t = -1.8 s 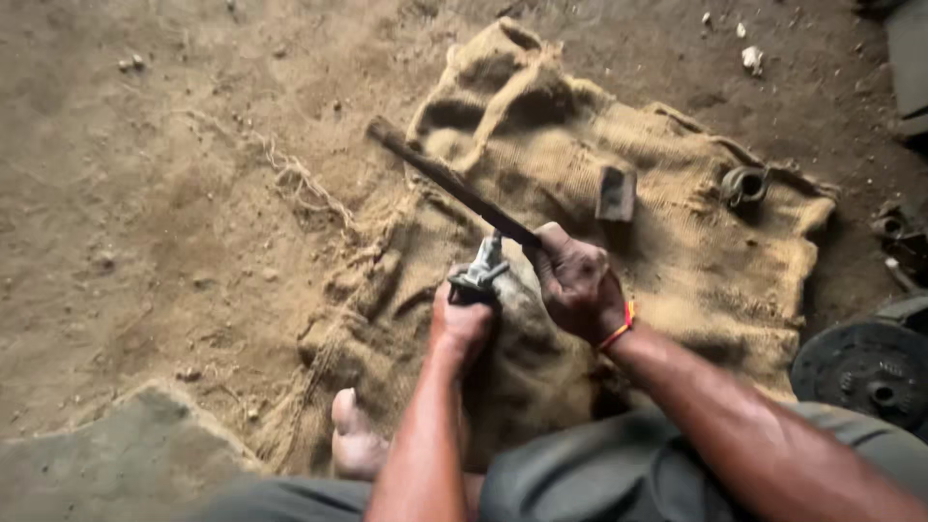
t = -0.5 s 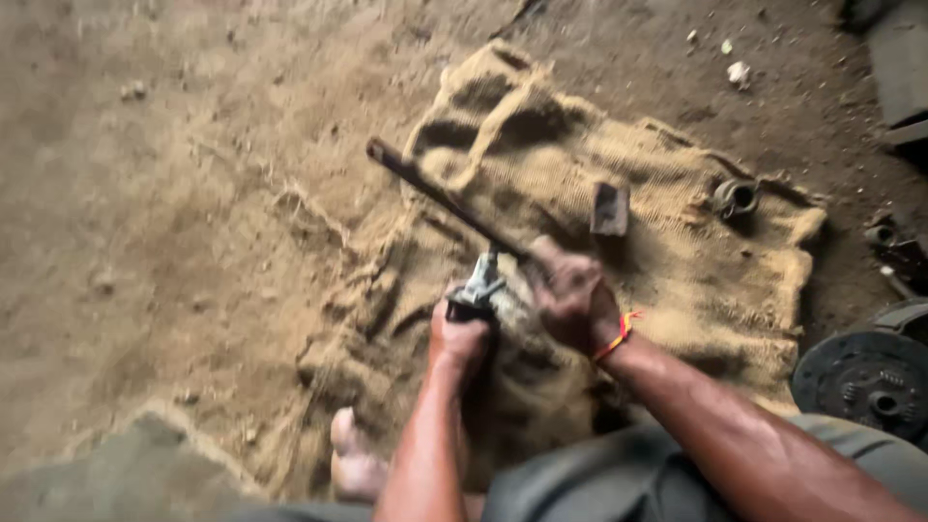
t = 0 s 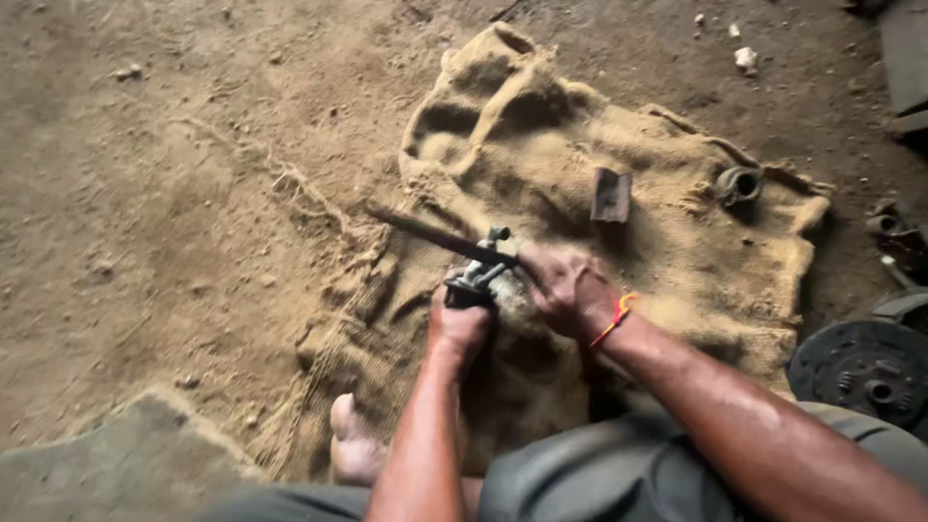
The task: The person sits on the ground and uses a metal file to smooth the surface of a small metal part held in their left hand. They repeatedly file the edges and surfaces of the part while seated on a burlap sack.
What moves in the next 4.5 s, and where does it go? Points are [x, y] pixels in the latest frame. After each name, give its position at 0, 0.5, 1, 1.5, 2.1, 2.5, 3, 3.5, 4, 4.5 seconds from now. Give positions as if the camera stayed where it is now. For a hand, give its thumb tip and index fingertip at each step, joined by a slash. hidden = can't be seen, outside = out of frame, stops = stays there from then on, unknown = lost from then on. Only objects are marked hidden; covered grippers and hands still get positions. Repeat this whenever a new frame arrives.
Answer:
long flat metal file: [448, 239] [473, 246] [451, 202] [467, 251] [445, 201] [432, 201] [437, 248] [443, 215] [456, 210] [447, 215]
right hand: [524, 273]/[527, 267] [525, 276]/[524, 267] [524, 256]/[531, 255] [523, 281]/[514, 258] [526, 254]/[523, 252] [515, 255]/[511, 249] [515, 274]/[507, 258] [523, 268]/[519, 255] [526, 266]/[532, 265] [527, 271]/[525, 264]

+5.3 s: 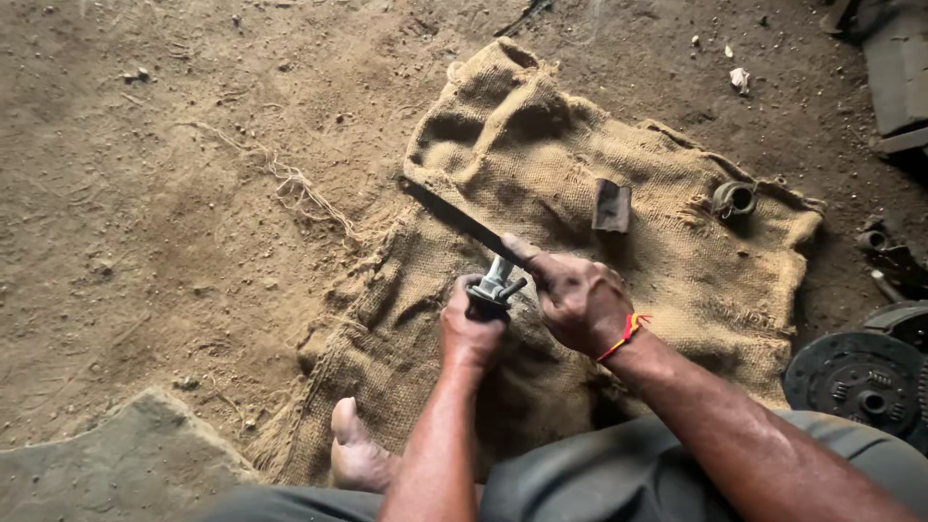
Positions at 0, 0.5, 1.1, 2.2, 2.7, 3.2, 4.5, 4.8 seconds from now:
long flat metal file: [470, 226] [476, 227] [476, 251] [483, 244] [484, 234] [507, 218] [519, 217] [501, 243]
right hand: [549, 280]/[506, 230] [542, 274]/[515, 237] [542, 294]/[509, 254] [550, 294]/[516, 251] [565, 302]/[527, 257] [566, 285]/[547, 241] [561, 284]/[552, 233] [546, 305]/[536, 265]

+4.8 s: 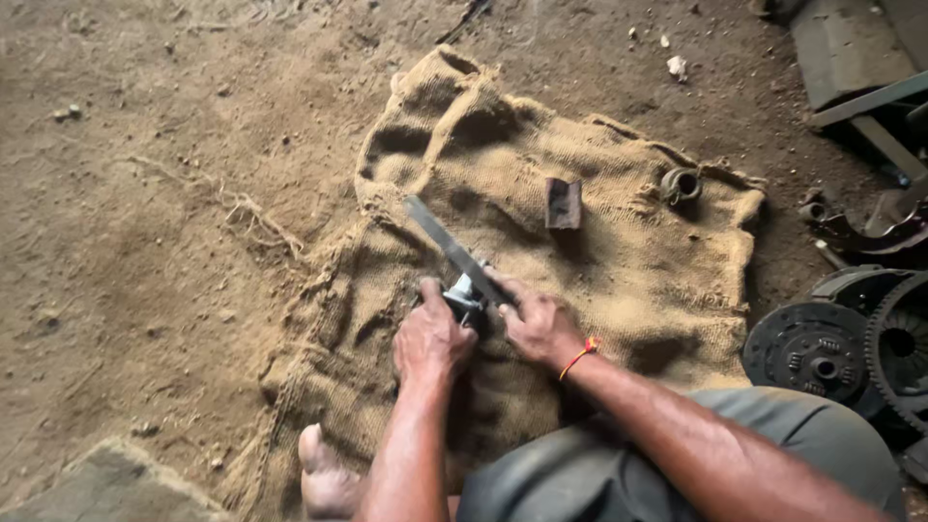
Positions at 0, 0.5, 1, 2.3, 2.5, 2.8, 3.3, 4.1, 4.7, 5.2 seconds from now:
long flat metal file: [458, 254] [456, 260] [453, 259] [440, 258] [464, 237] [444, 240] [434, 255] [506, 189] [497, 193] [475, 247]
small silver and black metal part: [461, 297] [459, 295] [457, 297] [455, 303] [458, 301] [460, 298] [456, 299] [448, 294] stops
left hand: [460, 325]/[431, 293] [467, 326]/[427, 291] [464, 328]/[418, 283] [453, 339]/[403, 279] [452, 341]/[403, 280] [455, 340]/[401, 279] [451, 336]/[397, 279] [427, 319]/[422, 301] [433, 325]/[421, 310] [437, 329]/[420, 312]
right hand: [508, 311]/[495, 272] [501, 313]/[491, 276] [497, 309]/[484, 265] [488, 314]/[472, 273] [500, 292]/[494, 251] [501, 287]/[495, 245] [482, 317]/[471, 287] [528, 264]/[520, 261] [523, 272]/[519, 274] [504, 297]/[495, 296]

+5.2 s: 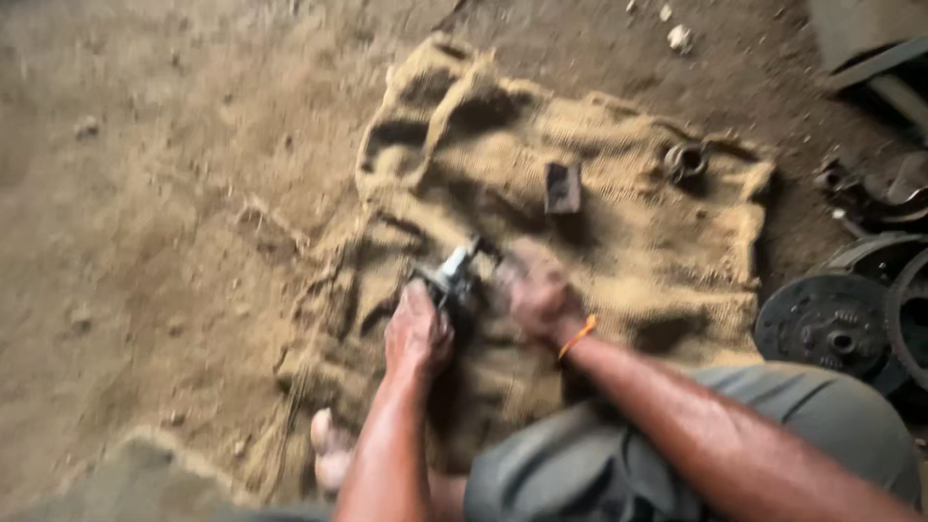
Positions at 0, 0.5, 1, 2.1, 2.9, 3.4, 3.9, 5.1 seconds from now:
long flat metal file: [476, 232] [456, 233] [442, 229] [423, 250] [430, 252] [430, 247] [460, 209] [435, 247]
left hand: [441, 314]/[424, 297] [440, 306]/[424, 288] [435, 304]/[424, 291] [433, 305]/[422, 293] [442, 308]/[421, 292] [441, 307]/[421, 291] [461, 313]/[397, 265] [470, 300]/[401, 264]
right hand: [506, 280]/[498, 279] [506, 273]/[512, 261] [502, 287]/[506, 276] [482, 292]/[484, 282] [488, 298]/[495, 288] [484, 312]/[490, 298] [501, 273]/[511, 267] [491, 301]/[482, 265]

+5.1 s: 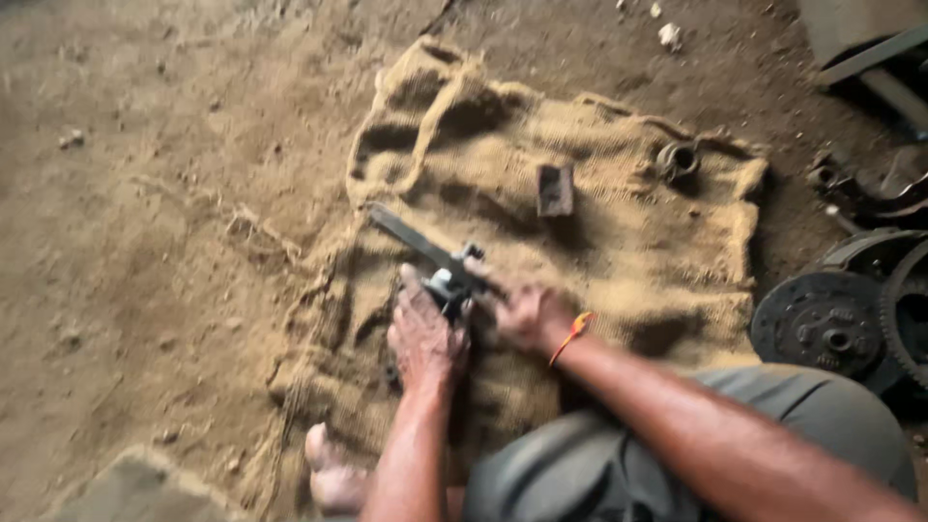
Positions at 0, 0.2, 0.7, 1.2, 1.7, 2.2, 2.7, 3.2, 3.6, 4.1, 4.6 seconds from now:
long flat metal file: [432, 251] [441, 246] [438, 252] [423, 249] [424, 245] [424, 246] [424, 246] [437, 200] [444, 228] [450, 191] [468, 173]
left hand: [469, 304]/[398, 269] [468, 305]/[397, 273] [467, 308]/[397, 271] [467, 304]/[395, 269] [467, 298]/[395, 272] [471, 298]/[405, 276] [467, 293]/[405, 274] [421, 273]/[431, 328] [430, 275]/[417, 321] [491, 324]/[419, 268] [491, 326]/[411, 271]
right hand: [489, 304]/[479, 268] [486, 287]/[471, 254] [488, 291]/[471, 261] [481, 297]/[461, 255] [487, 295]/[467, 253] [487, 295]/[466, 251] [487, 294]/[465, 250] [488, 259]/[475, 216] [497, 280]/[484, 234] [508, 252]/[501, 231] [515, 245]/[516, 249]

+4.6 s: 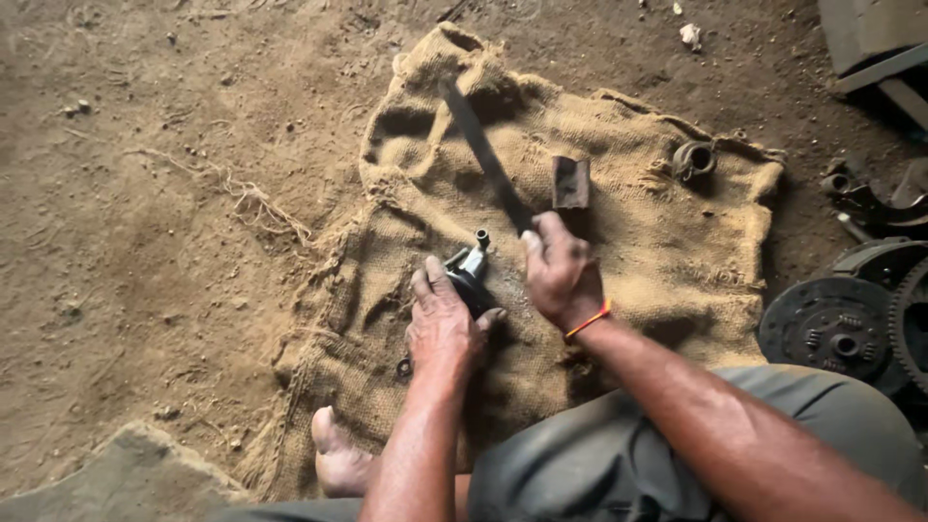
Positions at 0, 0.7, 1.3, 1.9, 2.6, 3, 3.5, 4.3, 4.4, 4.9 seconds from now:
long flat metal file: [487, 160] [484, 200] [493, 194] [447, 240] [458, 255] [503, 188] [508, 215] [465, 262] [469, 248] [567, 168]
right hand: [531, 235]/[532, 239] [518, 257]/[519, 261] [511, 248]/[515, 258] [494, 278]/[502, 264] [516, 284]/[522, 274] [521, 278]/[523, 258] [535, 298]/[537, 286] [545, 297]/[548, 284] [541, 296]/[547, 281] [593, 240]/[586, 248]

